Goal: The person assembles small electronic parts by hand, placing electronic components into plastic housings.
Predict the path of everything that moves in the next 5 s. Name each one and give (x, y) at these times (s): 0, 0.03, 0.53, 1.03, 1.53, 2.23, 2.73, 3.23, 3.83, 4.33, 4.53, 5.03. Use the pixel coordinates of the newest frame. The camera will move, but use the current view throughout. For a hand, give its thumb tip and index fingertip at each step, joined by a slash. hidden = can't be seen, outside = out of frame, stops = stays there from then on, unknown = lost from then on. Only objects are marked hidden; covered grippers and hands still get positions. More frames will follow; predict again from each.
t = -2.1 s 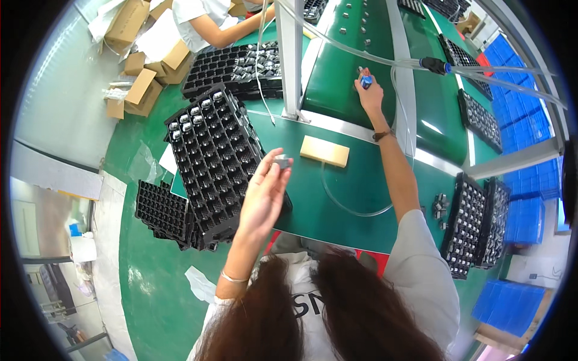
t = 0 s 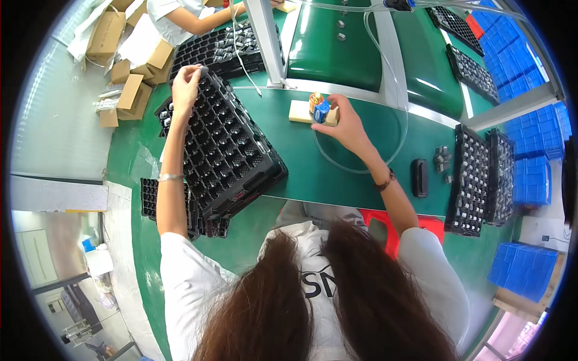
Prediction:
blue and beige handheld tester: (319, 108) (319, 108) (347, 45) (336, 100) (328, 125) (322, 105) (322, 103) (322, 105) (343, 44) (339, 80) (335, 116) (327, 126)
small gray plug component: (203, 70) (206, 68) (313, 148) (320, 126) (314, 131) hidden hidden hidden hidden (339, 43) stops
small gray plug component: hidden hidden hidden hidden hidden hidden (186, 96) (202, 113) (316, 136) (295, 119) (308, 126) (298, 139)
left hand: (199, 70)/(199, 70) (203, 70)/(205, 69) (297, 138)/(314, 136) (313, 118)/(312, 108) (311, 136)/(303, 118) (185, 104)/(182, 102) (187, 100)/(184, 99) (190, 112)/(200, 111) (307, 141)/(315, 131) (300, 125)/(304, 115) (310, 131)/(310, 119) (293, 142)/(288, 127)
right hand: (318, 127)/(332, 101) (316, 123)/(330, 99) (335, 48)/(345, 44) (331, 91)/(324, 91) (317, 128)/(310, 120) (315, 122)/(330, 96) (317, 114)/(325, 100) (316, 114)/(326, 101) (331, 47)/(340, 42) (333, 69)/(327, 73) (328, 108)/(319, 110) (318, 121)/(314, 117)

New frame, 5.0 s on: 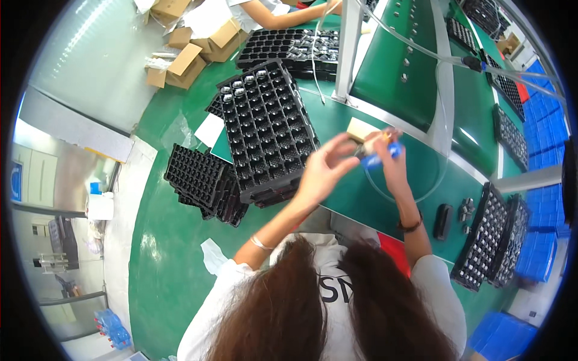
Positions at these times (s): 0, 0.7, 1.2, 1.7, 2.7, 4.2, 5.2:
blue and beige handheld tester: (381, 149) (377, 130) (376, 124) (411, 78) (393, 140) (403, 87) (396, 144)
small gray plug component: (360, 152) hidden hidden hidden (424, 70) stops
small gray plug component: hidden (240, 85) (254, 86) (371, 131) (371, 142) hidden (411, 73)
small gray plug component: hidden hidden hidden hidden hidden (265, 82) (373, 148)
left hand: (349, 154)/(348, 139) (240, 89)/(237, 85) (242, 85)/(249, 86) (358, 132)/(369, 130) (360, 147)/(354, 127) (259, 75)/(267, 78) (372, 153)/(368, 133)
right hand: (375, 142)/(371, 137) (368, 147)/(389, 128) (365, 126)/(378, 116) (400, 78)/(410, 77) (388, 135)/(386, 130) (392, 88)/(401, 84) (390, 140)/(382, 132)

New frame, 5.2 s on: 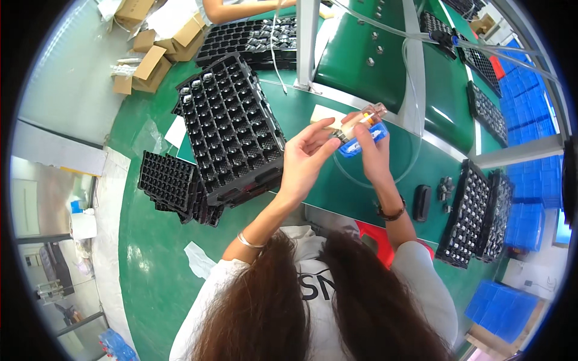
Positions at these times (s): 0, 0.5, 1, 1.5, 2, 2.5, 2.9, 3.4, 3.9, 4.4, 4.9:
blue and beige handheld tester: (363, 130) (360, 111) (346, 115) (344, 115) (341, 112) (345, 111) (342, 114) (373, 73) (377, 57) (370, 104) (351, 151)
small gray plug component: (339, 136) hidden hidden hidden hidden hidden hidden hidden hidden (374, 49) (374, 49)
small gray plug component: hidden hidden (188, 93) (200, 106) (301, 174) (317, 186) (318, 183) (424, 255) (424, 211) (318, 139) (325, 156)
left hand: (337, 142)/(332, 121) (227, 102)/(222, 91) (189, 99)/(188, 95) (190, 105)/(196, 103) (291, 173)/(301, 164) (309, 184)/(320, 176) (311, 181)/(321, 174) (406, 289)/(441, 281) (419, 258)/(459, 257) (320, 146)/(320, 128) (326, 162)/(325, 145)
right hand: (355, 127)/(347, 118) (345, 111)/(350, 107) (332, 128)/(350, 109) (336, 120)/(345, 107) (333, 118)/(341, 108) (335, 117)/(344, 109) (333, 118)/(344, 109) (358, 71)/(365, 68) (366, 57)/(377, 53) (366, 91)/(359, 87) (346, 147)/(339, 138)

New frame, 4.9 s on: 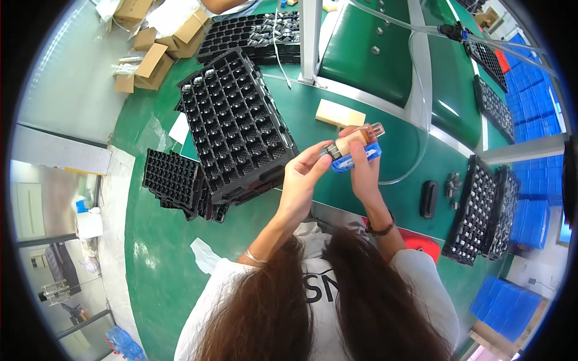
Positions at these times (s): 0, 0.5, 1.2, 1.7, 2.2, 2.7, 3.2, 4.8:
blue and beige handheld tester: (357, 147) (365, 147) (345, 146) (354, 111) (350, 113) (344, 107) (361, 69) (351, 130)
small gray plug component: (331, 152) (338, 156) (327, 157) hidden hidden hidden hidden (376, 48)
small gray plug component: hidden hidden hidden hidden (210, 74) (208, 63) (336, 158) (329, 132)
left hand: (331, 158)/(331, 141) (330, 164)/(334, 150) (324, 165)/(324, 149) (225, 92)/(226, 85) (210, 79)/(208, 72) (205, 65)/(205, 64) (319, 151)/(335, 150) (308, 141)/(303, 119)
right hand: (351, 143)/(345, 133) (367, 136)/(353, 130) (334, 145)/(329, 139) (343, 110)/(350, 107) (344, 122)/(364, 103) (368, 133)/(379, 121) (352, 69)/(360, 66) (345, 126)/(346, 120)

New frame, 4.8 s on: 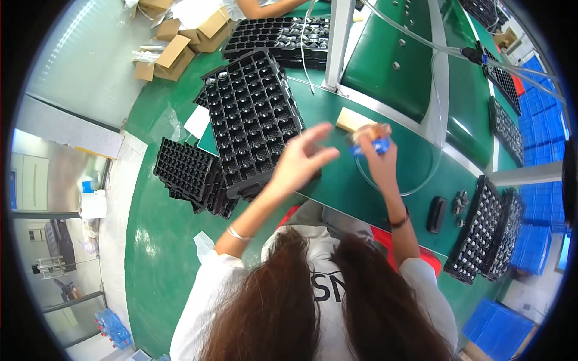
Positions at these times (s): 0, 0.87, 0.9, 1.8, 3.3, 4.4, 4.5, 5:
blue and beige handheld tester: (370, 141) (370, 118) (370, 117) (400, 86) (369, 124) (406, 89) (395, 113) (386, 151)
small gray plug component: (351, 141) hidden hidden (403, 55) stops
small gray plug component: hidden (223, 72) (222, 72) (344, 125) hidden hidden (408, 71) (408, 71)
small gray plug component: hidden hidden hidden hidden (212, 77) (354, 131) (354, 132) (361, 155)
left hand: (330, 147)/(326, 125) (225, 75)/(223, 71) (224, 74)/(222, 71) (346, 125)/(347, 109) (210, 80)/(208, 74) (353, 137)/(354, 124) (354, 137)/(355, 125) (358, 164)/(359, 146)
right hand: (365, 137)/(366, 131) (356, 123)/(376, 109) (357, 121)/(375, 107) (399, 79)/(396, 80) (363, 146)/(383, 128) (397, 82)/(399, 79) (389, 104)/(385, 99) (375, 147)/(370, 139)

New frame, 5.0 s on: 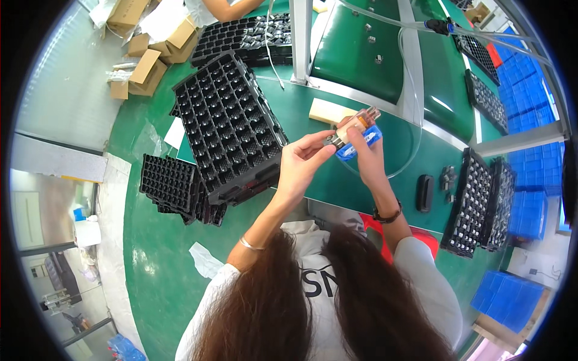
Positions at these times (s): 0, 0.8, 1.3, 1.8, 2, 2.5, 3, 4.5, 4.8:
blue and beige handheld tester: (359, 134) (343, 108) (343, 110) (346, 106) (343, 109) (340, 106) (340, 106) (340, 106) (346, 104)
black plastic compartment tray: (230, 125) (232, 126) (161, 143) (145, 194) (160, 187) (167, 183) (157, 159) stops
left hand: (333, 151)/(331, 133) (199, 144)/(185, 143) (135, 177)/(134, 175) (136, 217)/(137, 220) (149, 206)/(148, 210) (165, 196)/(162, 200) (131, 179)/(88, 164) (137, 125)/(105, 101) (174, 99)/(166, 87)
right hand: (347, 132)/(342, 124) (328, 112)/(344, 101) (335, 123)/(353, 104) (338, 109)/(347, 101) (339, 116)/(352, 97) (343, 130)/(361, 110) (364, 118)/(386, 98) (347, 119)/(366, 98) (333, 106)/(344, 97)

